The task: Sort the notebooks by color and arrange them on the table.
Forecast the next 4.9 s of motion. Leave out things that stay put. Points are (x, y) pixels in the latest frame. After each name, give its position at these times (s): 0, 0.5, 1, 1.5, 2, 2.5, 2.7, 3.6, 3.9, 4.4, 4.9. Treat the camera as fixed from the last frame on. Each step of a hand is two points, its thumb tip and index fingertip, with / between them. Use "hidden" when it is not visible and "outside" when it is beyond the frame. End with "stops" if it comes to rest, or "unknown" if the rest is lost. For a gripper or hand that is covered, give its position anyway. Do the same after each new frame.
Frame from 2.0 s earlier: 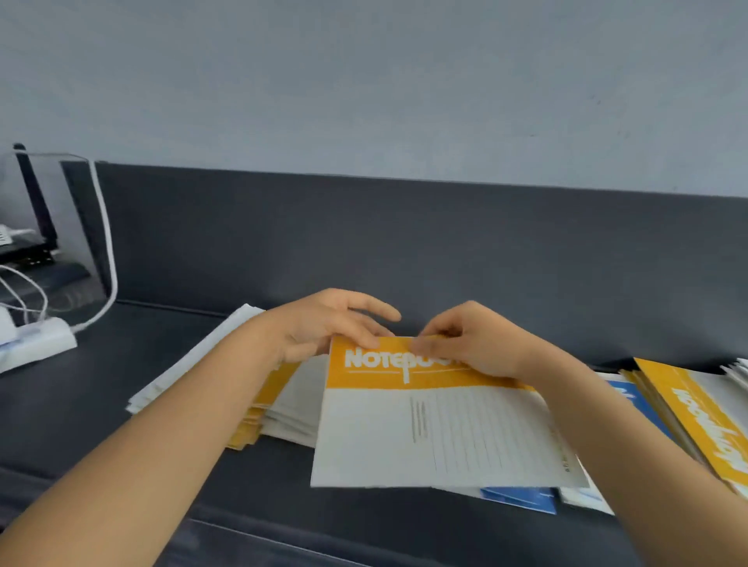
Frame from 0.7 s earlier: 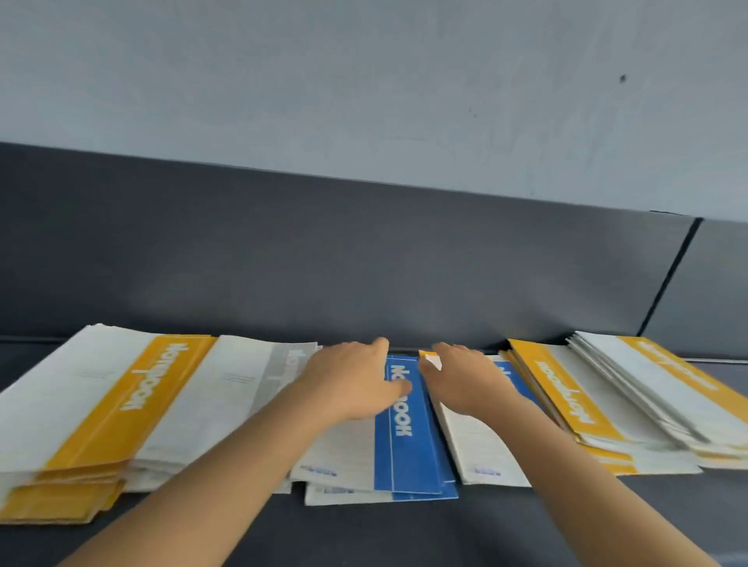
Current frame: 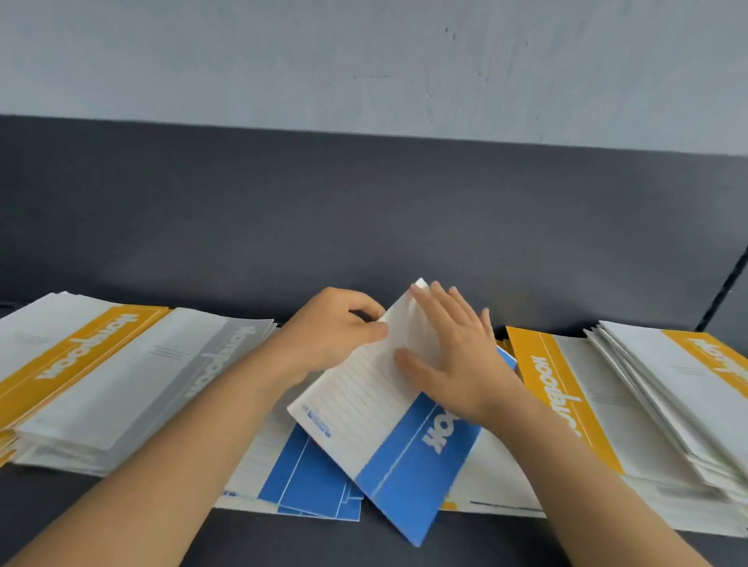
blue and white notebook: (400, 409) (372, 413) (307, 391) (301, 409) stops
yellow and white notebook: (491, 474) (491, 474) (491, 474) (491, 474) (457, 444) (283, 443) (136, 349) (44, 356) stops
blue and white notebook: hidden hidden hidden hidden (469, 420) (469, 420) (469, 420) (469, 420) (469, 420) (469, 420) (456, 413)
left hand: (387, 327)/(391, 327) (356, 326)/(349, 333) (254, 342)/(263, 366) (370, 390)/(362, 357) (425, 406)/(418, 345) (263, 354)/(288, 312) (84, 316)/(132, 283) (64, 303)/(101, 265) (293, 356)/(290, 319) (435, 412)/(387, 378) (420, 360)/(412, 318)
right hand: (395, 339)/(409, 279) (387, 333)/(402, 344) (379, 356)/(395, 321) (412, 401)/(447, 363) (418, 403)/(443, 365) (265, 350)/(300, 347) (189, 294)/(219, 313) (113, 330)/(173, 301) (329, 355)/(363, 336) (416, 365)/(474, 348) (435, 324)/(464, 349)

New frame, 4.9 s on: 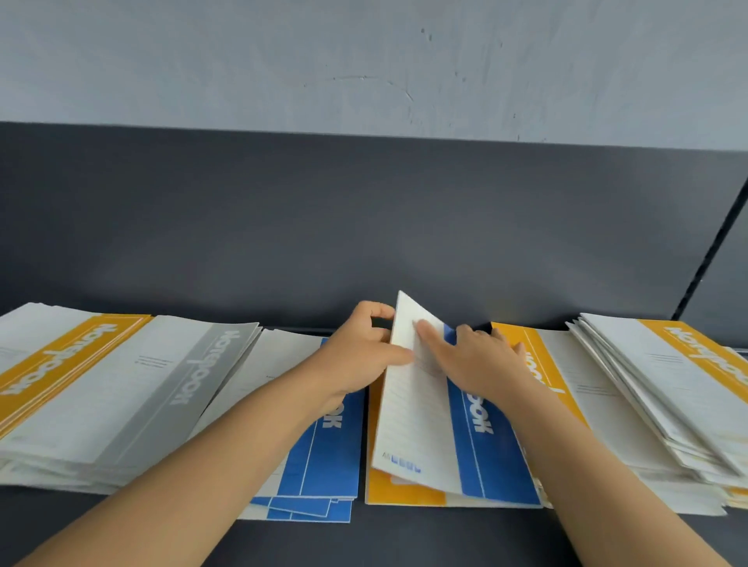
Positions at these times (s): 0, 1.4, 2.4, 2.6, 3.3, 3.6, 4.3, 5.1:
blue and white notebook: (444, 409) (288, 419) stops
yellow and white notebook: (403, 491) (453, 433) (429, 369) (415, 327) (150, 408) (56, 354) (29, 365) (29, 365)
left hand: (408, 359)/(399, 317) (412, 399)/(400, 386) (374, 320)/(368, 335) (391, 283)/(407, 358) (117, 279)/(136, 274) outside/(22, 252) (82, 327)/(108, 295) (414, 405)/(367, 389)
right hand: (421, 322)/(451, 346) (412, 418)/(446, 400) (461, 412)/(478, 414) (465, 379)/(460, 378) (105, 332)/(151, 301) (77, 286)/(83, 294) (130, 329)/(178, 318) (403, 370)/(468, 355)

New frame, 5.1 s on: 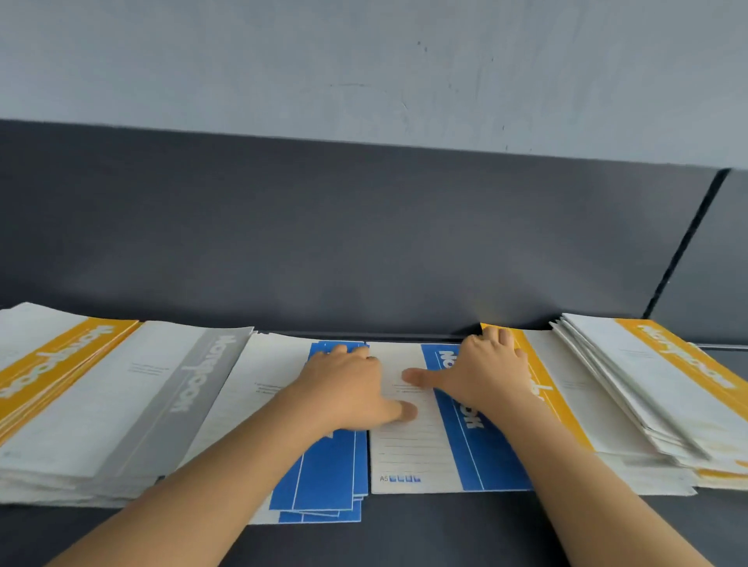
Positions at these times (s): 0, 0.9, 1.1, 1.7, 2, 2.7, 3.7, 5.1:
blue and white notebook: (442, 419) (434, 424) (433, 419) (434, 416) (448, 416) (301, 405) (334, 339) (350, 404)
stack of blue and white notebooks: (292, 442) (292, 442) (292, 442) (292, 442) (292, 442) (292, 442) (324, 338) (349, 415)
yellow and white notebook: (666, 380) (666, 380) (666, 380) (666, 380) (666, 380) (666, 380) (666, 380) outside
left hand: (414, 404)/(367, 390) (378, 370)/(366, 323) (375, 362)/(368, 330) (370, 359)/(356, 327) (391, 327)/(375, 337) (266, 384)/(262, 346) (341, 311)/(325, 266) (666, 357)/(604, 354)
right hand: (402, 370)/(461, 355) (366, 477)/(371, 361) (353, 451)/(379, 355) (362, 397)/(388, 393) (394, 348)/(392, 315) (331, 358)/(337, 354) (340, 315)/(375, 285) (705, 379)/(668, 379)

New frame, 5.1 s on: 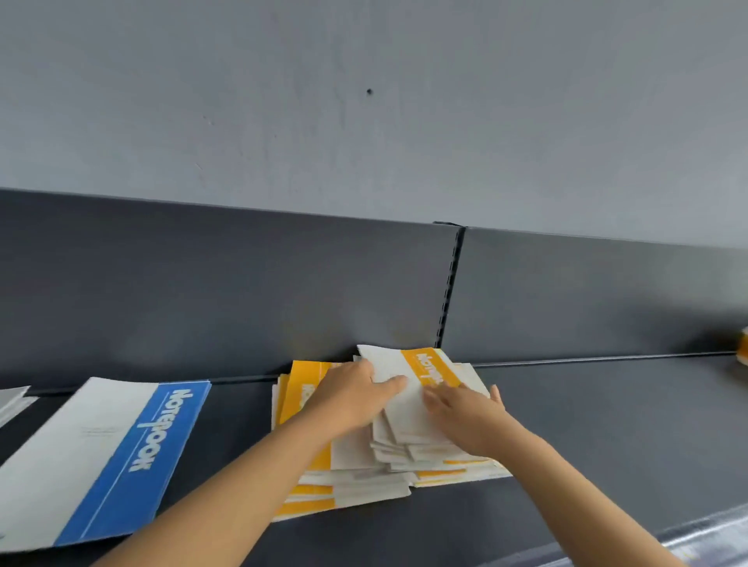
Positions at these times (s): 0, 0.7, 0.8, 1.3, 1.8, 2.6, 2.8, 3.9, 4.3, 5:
yellow and white notebook: (421, 392) (277, 381) (179, 394) outside outside stops
gray and white notebook: hidden (431, 384) (431, 384) (431, 384) (431, 384) (431, 384) (403, 398) (158, 396) outside outside
left hand: (405, 379)/(375, 380) (252, 368)/(253, 353) (169, 378)/(171, 362) outside outside (365, 383)/(343, 373) (399, 383)/(364, 402) (10, 366)/(36, 334) outside outside
right hand: (440, 394)/(429, 397) (279, 370)/(306, 330) (197, 379)/(236, 332) outside outside (437, 385)/(437, 399) (422, 383)/(429, 410) (133, 352)/(125, 374) outside outside

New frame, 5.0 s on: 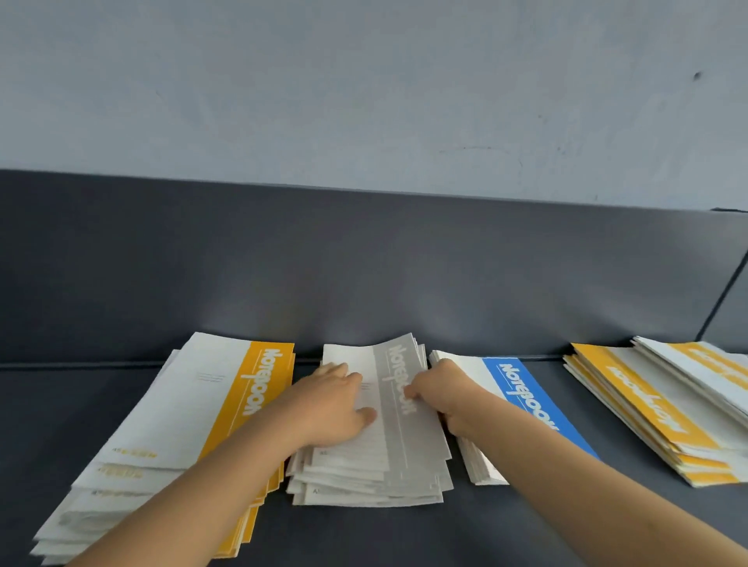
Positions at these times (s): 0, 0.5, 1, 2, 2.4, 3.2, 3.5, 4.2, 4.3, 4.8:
gray and white notebook: (374, 415) (380, 397) (380, 397) (380, 397) (380, 397) (380, 397) (380, 397) (380, 397) (380, 397) hidden
yellow and white notebook: (704, 372) (704, 372) (719, 389) (241, 391) (204, 394) stops
gray and white notebook: hidden hidden hidden hidden hidden outside (731, 394) (472, 387) (413, 387) (366, 411)
left hand: (376, 406)/(360, 376) (568, 362)/(530, 326) (686, 368)/(648, 332) (238, 375)/(239, 341) (213, 363)/(193, 324) (747, 393)/(668, 376) (713, 385)/(688, 369) (427, 336)/(395, 303) (384, 342)/(359, 308) (405, 376)/(402, 353)
right hand: (411, 393)/(408, 379) (610, 352)/(606, 351) outside/(706, 389) (270, 379)/(290, 333) (233, 391)/(277, 343) outside outside/(733, 396) (491, 348)/(498, 366) (448, 364)/(447, 377) (472, 375)/(460, 358)

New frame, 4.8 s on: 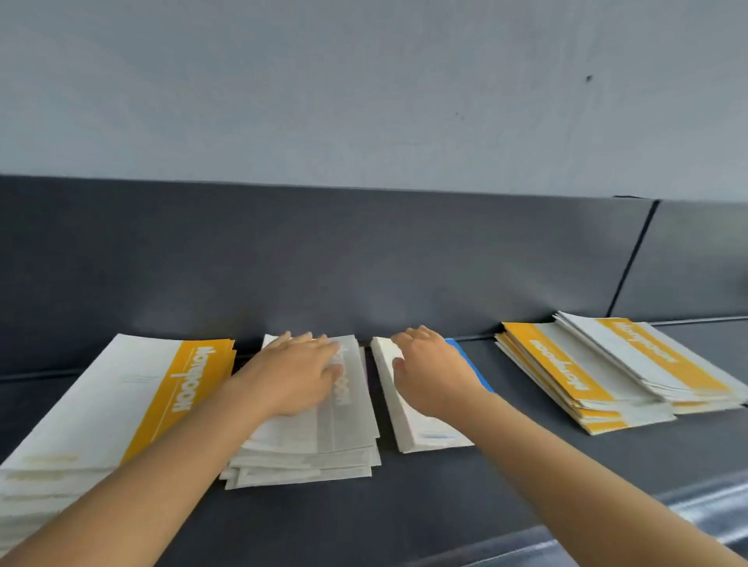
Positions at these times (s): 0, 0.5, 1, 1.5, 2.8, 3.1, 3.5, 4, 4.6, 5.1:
yellow and white notebook: (643, 353) (643, 353) (590, 331) (361, 348) (127, 402) stops
gray and white notebook: hidden hidden hidden (599, 330) (599, 330) (672, 346) (646, 340) (519, 373) (326, 373) (306, 400)
left hand: (340, 360)/(340, 340) (619, 347)/(579, 344) (583, 320)/(593, 311) (359, 350)/(352, 320) (558, 359)/(495, 309) (647, 347)/(594, 347) (591, 335)/(570, 305) (470, 341)/(468, 316) (315, 363)/(303, 325) (325, 363)/(334, 341)
right hand: (402, 354)/(393, 340) (660, 346)/(651, 360) (626, 321)/(615, 303) (374, 348)/(379, 308) (550, 336)/(547, 318) (654, 354)/(625, 360) (634, 350)/(617, 325) (466, 342)/(453, 284) (354, 350)/(349, 333) (361, 353)/(365, 332)

